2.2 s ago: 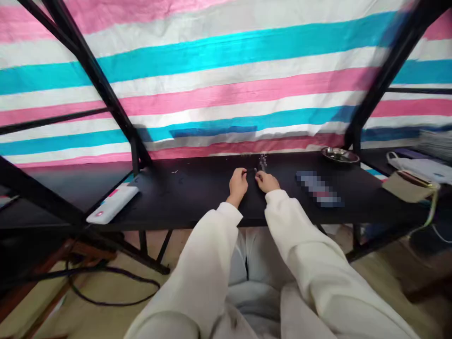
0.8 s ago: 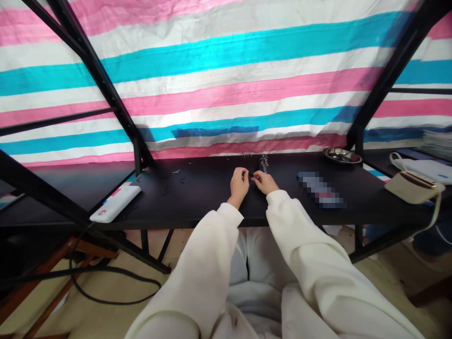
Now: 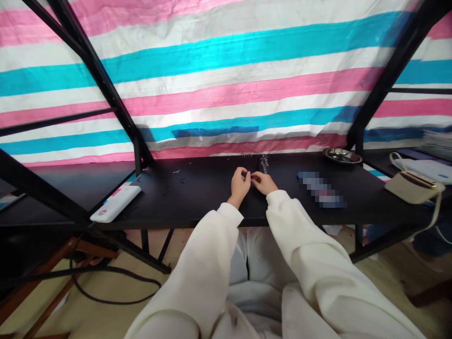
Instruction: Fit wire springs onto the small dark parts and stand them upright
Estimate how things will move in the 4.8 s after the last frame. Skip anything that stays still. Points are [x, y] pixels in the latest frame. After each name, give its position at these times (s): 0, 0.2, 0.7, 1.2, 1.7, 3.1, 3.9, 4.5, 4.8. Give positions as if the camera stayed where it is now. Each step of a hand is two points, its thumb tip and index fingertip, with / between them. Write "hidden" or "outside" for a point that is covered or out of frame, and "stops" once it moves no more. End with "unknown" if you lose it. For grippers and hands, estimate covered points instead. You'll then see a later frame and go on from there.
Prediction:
small dark cylindrical part: [249, 175] [249, 175] [249, 176] [250, 176] [207, 172] [193, 170] stops
left hand: [249, 174]/[247, 172] [249, 175]/[249, 176] [249, 173]/[248, 174] [252, 174]/[250, 175] [210, 173]/[208, 174] [228, 180]/[226, 178] [253, 172]/[252, 170] [235, 171]/[233, 173] [240, 175]/[237, 177]
right hand: [251, 180]/[250, 178] [251, 181]/[250, 178] [251, 180]/[249, 178] [252, 182]/[248, 174] [250, 184]/[247, 179] [266, 176]/[270, 173] [264, 174]/[268, 173] stops

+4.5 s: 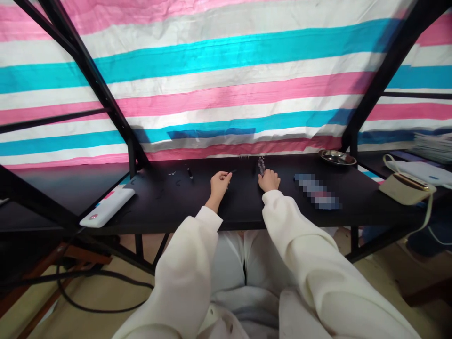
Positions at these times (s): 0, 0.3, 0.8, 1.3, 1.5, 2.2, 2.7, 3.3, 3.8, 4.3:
small dark cylindrical part: [230, 173] [234, 177] [236, 177] [237, 178] [237, 177] [241, 181] [241, 180] [235, 178] [207, 173] [195, 173]
left hand: [232, 174]/[229, 175] [237, 178]/[234, 179] [238, 178]/[236, 178] [239, 178]/[236, 178] [238, 177]/[235, 177] [242, 182]/[237, 183] [241, 181]/[236, 182] [240, 180]/[237, 181] [211, 176]/[210, 174] [200, 177]/[197, 179]
right hand: [260, 175]/[264, 174] [261, 176]/[264, 174] [250, 182]/[250, 181] [252, 180]/[251, 180] [250, 179]/[250, 179] [246, 181]/[244, 178] [244, 183]/[242, 179] [241, 189]/[236, 176] [245, 185]/[240, 177] [245, 185]/[239, 179]

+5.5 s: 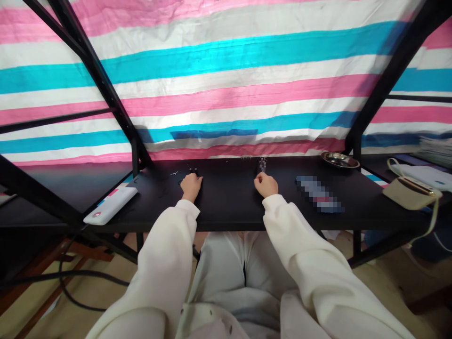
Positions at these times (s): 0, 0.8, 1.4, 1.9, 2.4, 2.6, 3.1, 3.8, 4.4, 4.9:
small dark cylindrical part: hidden hidden [232, 175] [236, 176] [237, 176] [238, 177] [237, 177] [239, 179] [207, 173] [203, 173]
small wire spring: hidden hidden hidden [262, 172] [250, 174] [246, 176] [246, 178] hidden hidden hidden
left hand: [202, 177]/[197, 180] [254, 175]/[255, 168] [233, 175]/[231, 176] [237, 176]/[235, 178] [239, 176]/[236, 178] [239, 176]/[236, 177] [238, 176]/[235, 177] [244, 181]/[241, 183] [211, 175]/[208, 176] [205, 176]/[203, 177]
right hand: [258, 180]/[256, 180] [261, 177]/[266, 175] [261, 176]/[265, 174] [262, 176]/[264, 175] [252, 181]/[253, 181] [249, 183]/[249, 182] [251, 182]/[250, 181] [244, 183]/[245, 183] stops

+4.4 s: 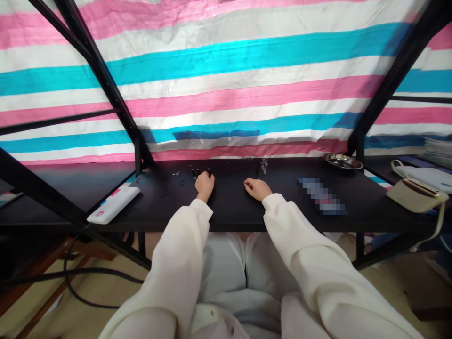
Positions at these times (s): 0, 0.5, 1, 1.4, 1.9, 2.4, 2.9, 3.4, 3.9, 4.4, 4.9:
small dark cylindrical part: hidden hidden hidden hidden hidden [256, 172] [255, 172] [236, 180] [231, 177] [232, 179] [237, 179]
left hand: [212, 176]/[210, 177] [207, 177]/[204, 178] [208, 178]/[204, 179] [234, 179]/[232, 185] [238, 182]/[237, 189] [239, 182]/[237, 189] [239, 182]/[237, 188] [236, 185]/[239, 181] [233, 175]/[230, 176] [235, 175]/[234, 178] [237, 178]/[237, 177]
right hand: [246, 186]/[244, 185] [246, 186]/[245, 186] [256, 182]/[256, 183] [262, 177]/[268, 175] [264, 173]/[267, 172] [256, 174]/[254, 174] [252, 173]/[252, 173] [237, 184]/[236, 185] [247, 180]/[243, 177] [246, 182]/[240, 179] [244, 183]/[240, 178]

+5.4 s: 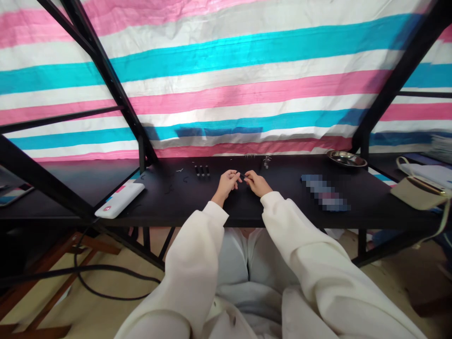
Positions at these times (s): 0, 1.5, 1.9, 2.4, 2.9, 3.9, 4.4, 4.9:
small dark cylindrical part: [240, 176] [239, 174] [240, 175] [240, 176] [240, 175] [215, 171] stops
left hand: [241, 173]/[238, 174] [238, 170]/[237, 172] [239, 171]/[238, 173] [240, 172]/[239, 174] [245, 177]/[243, 177] [219, 174]/[216, 174] [217, 172]/[213, 174] [224, 175]/[222, 179]
right hand: [246, 179]/[244, 177] [245, 180]/[242, 176] [245, 180]/[242, 176] [245, 181]/[242, 176] [245, 182]/[242, 179] [248, 180]/[243, 178] [248, 180]/[244, 178] [256, 174]/[255, 172]

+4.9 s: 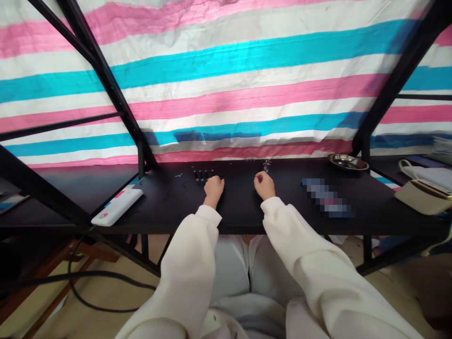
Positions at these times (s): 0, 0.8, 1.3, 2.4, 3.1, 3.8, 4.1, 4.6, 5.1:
small dark cylindrical part: hidden hidden [262, 167] [236, 183] [235, 179] [240, 182] stops
left hand: [223, 180]/[221, 184] [236, 183]/[233, 189] [236, 183]/[233, 189] [237, 186]/[238, 182] [234, 177]/[235, 176] [240, 182]/[240, 180] [243, 185]/[243, 185] [243, 187]/[242, 189] [243, 185]/[241, 184]
right hand: [256, 178]/[255, 177] [266, 165]/[268, 165] [261, 167]/[259, 165] [238, 185]/[239, 183] [246, 179]/[243, 179] [253, 174]/[248, 173] [253, 173]/[246, 173] [249, 178]/[243, 174] [245, 182]/[240, 175]

